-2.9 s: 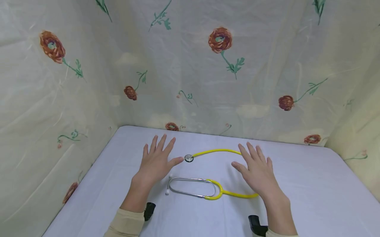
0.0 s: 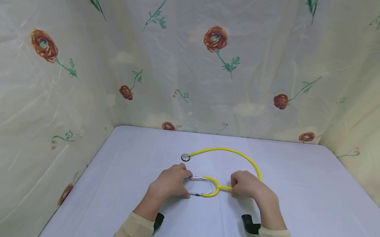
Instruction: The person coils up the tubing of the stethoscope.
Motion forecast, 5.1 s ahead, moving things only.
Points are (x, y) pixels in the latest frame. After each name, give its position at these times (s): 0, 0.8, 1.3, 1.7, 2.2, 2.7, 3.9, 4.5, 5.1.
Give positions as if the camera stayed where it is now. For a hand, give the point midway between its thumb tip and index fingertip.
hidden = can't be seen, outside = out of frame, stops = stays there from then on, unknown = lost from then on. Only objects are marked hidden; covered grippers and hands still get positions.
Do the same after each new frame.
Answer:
yellow stethoscope: (218, 187) (220, 178) (222, 173) (220, 172) (216, 169) (217, 169) (231, 181) (231, 179) (229, 179)
left hand: (198, 183) (196, 179) (198, 177) (198, 177) (195, 173) (196, 175) (217, 189) (219, 188) (219, 183)
right hand: (238, 185) (237, 178) (239, 174) (239, 173) (245, 173) (238, 161) (227, 160) (225, 163) (222, 168)

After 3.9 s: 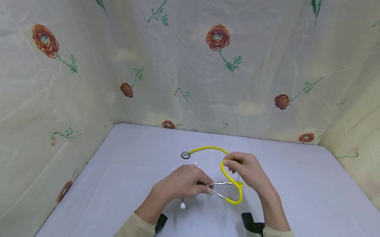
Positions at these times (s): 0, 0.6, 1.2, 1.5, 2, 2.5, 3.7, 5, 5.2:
yellow stethoscope: (232, 180) (231, 179) (230, 178) (230, 178) (227, 170) (222, 162) (203, 153) (203, 158) (205, 161)
left hand: (217, 188) (220, 187) (219, 182) (219, 182) (216, 175) (213, 169) (200, 160) (199, 165) (201, 168)
right hand: (228, 160) (225, 163) (222, 167) (221, 168) (220, 169) (217, 170) (211, 175) (218, 178) (219, 176)

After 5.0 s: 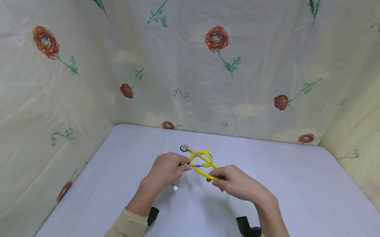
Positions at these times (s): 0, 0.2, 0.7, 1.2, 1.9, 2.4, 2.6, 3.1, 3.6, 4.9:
yellow stethoscope: (202, 158) (204, 161) (207, 164) (217, 171) (221, 175) (223, 178) (224, 179) (226, 181) (228, 183) (223, 172)
left hand: (199, 165) (200, 169) (205, 173) (211, 176) (215, 184) (216, 187) (219, 188) (221, 189) (223, 189) (219, 179)
right hand: (217, 178) (218, 176) (219, 173) (225, 166) (228, 163) (228, 163) (228, 163) (227, 164) (227, 165) (223, 164)

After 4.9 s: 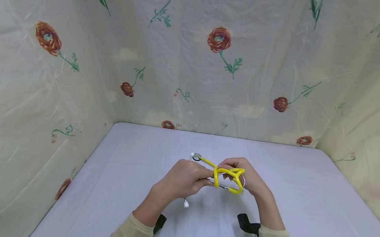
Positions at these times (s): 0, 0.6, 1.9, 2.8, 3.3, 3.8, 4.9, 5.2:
yellow stethoscope: (223, 172) (215, 161) (194, 147) (191, 149) (190, 149) (189, 150) (209, 169) (212, 174)
left hand: (219, 179) (210, 170) (197, 153) (196, 153) (194, 153) (194, 154) (208, 172) (212, 177)
right hand: (223, 165) (218, 164) (211, 164) (210, 170) (209, 173) (210, 173) (219, 165) (221, 164)

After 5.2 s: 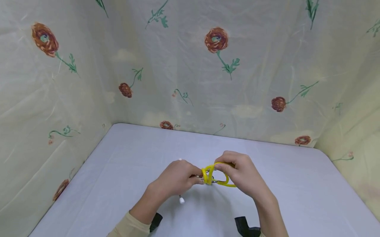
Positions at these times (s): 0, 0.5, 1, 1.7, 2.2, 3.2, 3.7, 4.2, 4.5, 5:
yellow stethoscope: (210, 174) (215, 181) (218, 183) (220, 185) (221, 186) (212, 165) (203, 154) (197, 150) stops
left hand: (210, 177) (213, 184) (216, 188) (218, 189) (221, 190) (213, 170) (206, 161) (201, 157) (201, 157) (199, 155)
right hand: (219, 164) (221, 163) (224, 163) (226, 164) (226, 166) (221, 162) (219, 162) (215, 164) (214, 167) (213, 169)

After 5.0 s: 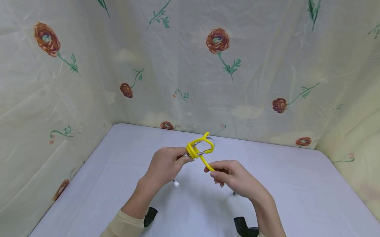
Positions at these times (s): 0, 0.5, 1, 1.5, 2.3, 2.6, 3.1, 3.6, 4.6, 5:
yellow stethoscope: (195, 149) (193, 151) (191, 152) (195, 161) (209, 177) (213, 183) (219, 189) (221, 189) (219, 177) (218, 173)
left hand: (200, 155) (198, 156) (196, 158) (199, 166) (209, 181) (213, 186) (218, 192) (220, 192) (219, 181) (218, 177)
right hand: (214, 170) (213, 172) (213, 175) (214, 173) (220, 164) (222, 164) (227, 162) stops

